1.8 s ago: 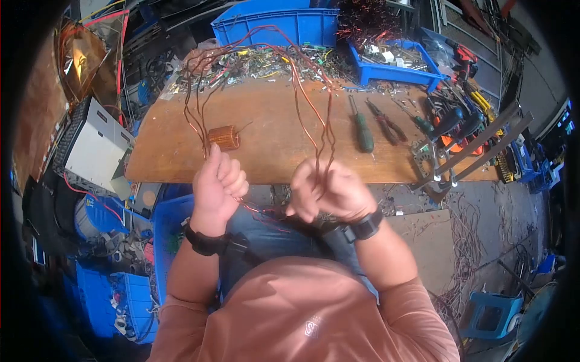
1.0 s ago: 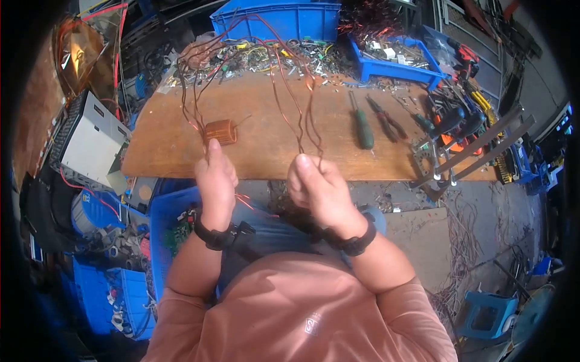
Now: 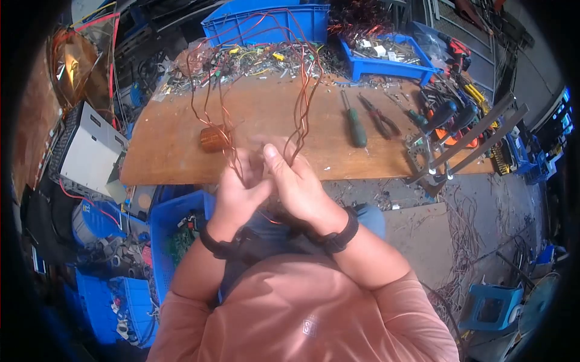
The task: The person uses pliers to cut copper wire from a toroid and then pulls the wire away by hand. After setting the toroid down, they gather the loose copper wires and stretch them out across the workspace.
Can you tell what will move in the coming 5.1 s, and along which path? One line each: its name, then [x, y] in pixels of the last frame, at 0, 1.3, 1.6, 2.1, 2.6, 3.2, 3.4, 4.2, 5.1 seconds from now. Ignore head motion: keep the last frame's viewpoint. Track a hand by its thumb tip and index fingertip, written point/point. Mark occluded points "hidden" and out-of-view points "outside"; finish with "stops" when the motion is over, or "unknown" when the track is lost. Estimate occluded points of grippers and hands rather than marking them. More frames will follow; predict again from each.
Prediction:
bundle of loose copper wires: [258, 43] [301, 104] [296, 100] [313, 125] [319, 128] [323, 139] [327, 145] [324, 149] [324, 167]
left hand: [278, 177]/[259, 160] [292, 200]/[295, 173] [298, 183]/[294, 161] [286, 197]/[287, 194] [288, 200]/[289, 183] [284, 203]/[286, 191] [290, 216]/[287, 202] [293, 224]/[288, 209] [287, 230]/[281, 218]
right hand: [267, 149]/[255, 137] [277, 167]/[262, 132] [266, 156]/[261, 143] [333, 157]/[272, 116] [315, 124]/[284, 135] [369, 134]/[290, 109] [391, 135]/[309, 100] [350, 109]/[322, 137] [387, 113]/[355, 122]

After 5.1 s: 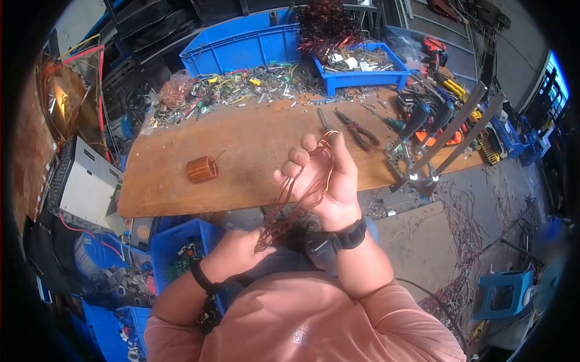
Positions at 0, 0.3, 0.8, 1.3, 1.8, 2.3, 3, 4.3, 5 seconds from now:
bundle of loose copper wires: [296, 190] [295, 202] [290, 195] [263, 221] [251, 218] [230, 203] [202, 163] [178, 169] [170, 168]
left hand: [273, 251]/[266, 240] [277, 249]/[264, 240] [267, 239]/[250, 236] [235, 249]/[222, 237] [213, 230]/[206, 219] [193, 223]/[188, 198] [202, 195]/[201, 219] [186, 165]/[203, 201] [171, 160]/[186, 197]
right hand: [346, 132]/[315, 146] [342, 125]/[324, 158] [320, 128]/[293, 137] [297, 205]/[286, 191] [294, 212]/[302, 201] [286, 204]/[285, 192] [281, 198]/[278, 176] [240, 229]/[238, 213] [257, 225]/[253, 210]

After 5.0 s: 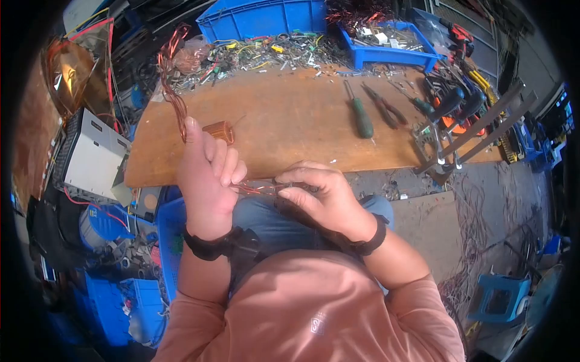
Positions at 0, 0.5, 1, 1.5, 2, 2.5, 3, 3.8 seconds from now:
bundle of loose copper wires: [186, 129] [197, 130] [201, 154] [207, 156] [206, 155] [210, 153] [202, 154] [258, 177]
left hand: [188, 119]/[203, 163] [195, 124]/[212, 165] [189, 127]/[205, 155] [194, 127]/[211, 158] [196, 125]/[209, 154] [199, 124]/[211, 153] [190, 126]/[203, 150] [255, 188]/[243, 179]
right hand: [283, 197]/[279, 180] [282, 199]/[280, 197] [286, 187]/[299, 152] [273, 196]/[296, 181] [270, 191]/[288, 183] [277, 194]/[277, 153] [260, 191]/[266, 163] [295, 166]/[294, 148]

